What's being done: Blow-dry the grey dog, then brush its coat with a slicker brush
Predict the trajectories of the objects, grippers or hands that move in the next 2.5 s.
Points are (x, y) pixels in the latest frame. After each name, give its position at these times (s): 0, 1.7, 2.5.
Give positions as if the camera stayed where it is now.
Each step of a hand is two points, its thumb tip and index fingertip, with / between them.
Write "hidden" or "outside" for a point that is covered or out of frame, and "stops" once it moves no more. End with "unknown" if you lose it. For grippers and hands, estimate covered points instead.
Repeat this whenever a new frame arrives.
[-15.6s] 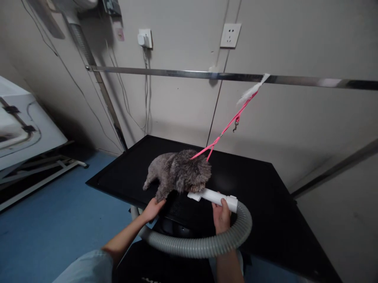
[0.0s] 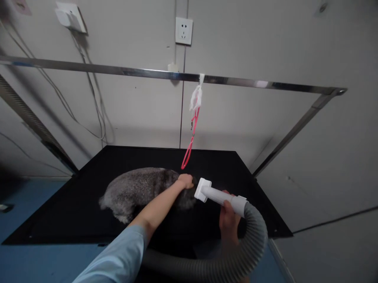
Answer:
white dryer brush nozzle with grey hose: hidden (151, 254) (174, 229)
grey dog: (148, 191) (133, 199) (135, 200)
left hand: (194, 187)/(191, 184) (123, 221)/(129, 226) (135, 223)/(133, 212)

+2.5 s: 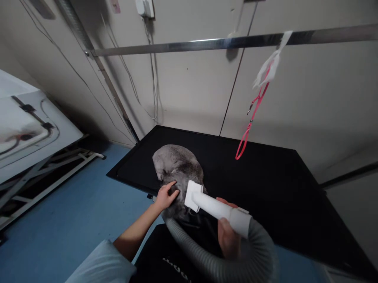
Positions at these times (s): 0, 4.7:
white dryer brush nozzle with grey hose: (215, 208) (182, 198)
grey dog: (178, 173) (147, 158)
left hand: (177, 191)/(176, 182) (164, 171)/(168, 171)
right hand: (218, 220)/(226, 207) (178, 208)/(184, 193)

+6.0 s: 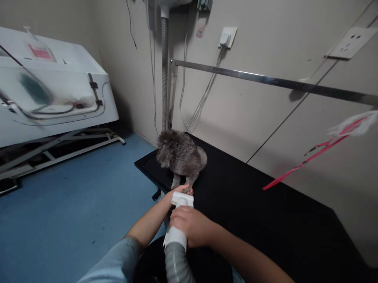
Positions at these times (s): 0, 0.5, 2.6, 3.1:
white dryer brush nozzle with grey hose: (180, 219) (186, 217) (212, 182) (209, 185)
right hand: (176, 239)/(171, 225) (181, 240)/(176, 229) (216, 186)/(220, 179) (219, 188)/(220, 185)

